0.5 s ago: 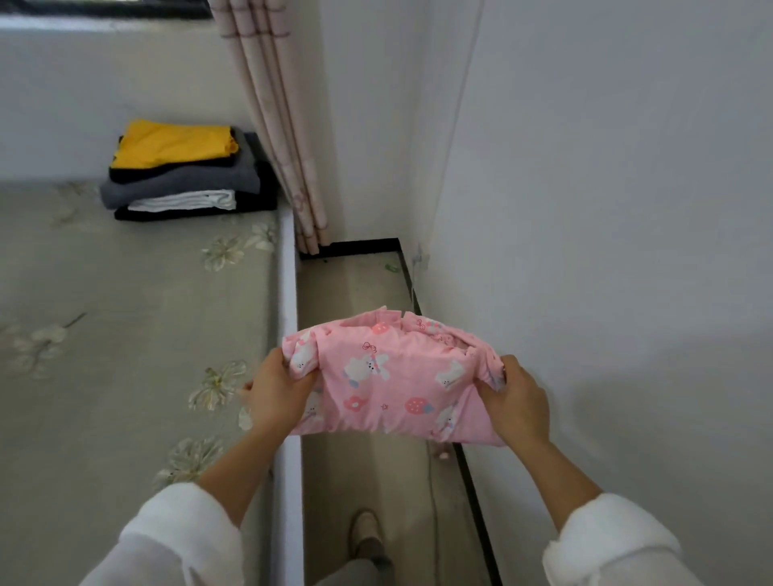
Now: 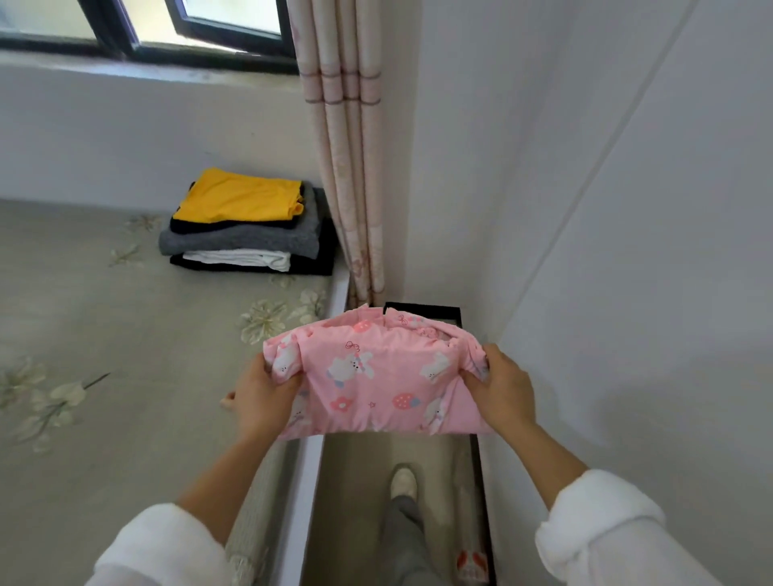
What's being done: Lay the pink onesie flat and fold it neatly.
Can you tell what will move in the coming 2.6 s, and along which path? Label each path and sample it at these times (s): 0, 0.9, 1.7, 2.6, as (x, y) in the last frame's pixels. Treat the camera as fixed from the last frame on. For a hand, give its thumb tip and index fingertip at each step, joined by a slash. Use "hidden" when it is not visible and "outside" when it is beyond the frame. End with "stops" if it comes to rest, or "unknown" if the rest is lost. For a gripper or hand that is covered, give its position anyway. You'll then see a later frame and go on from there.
folded pink onesie with bunny print: (377, 372) (255, 166) (234, 179) (240, 193)
left hand: (299, 369)/(286, 359) (194, 165)/(182, 160) (194, 164)/(182, 158) (232, 184)/(221, 179)
right hand: (464, 368)/(479, 368) (314, 163)/(321, 159) (286, 172)/(302, 161) (258, 192)/(257, 184)

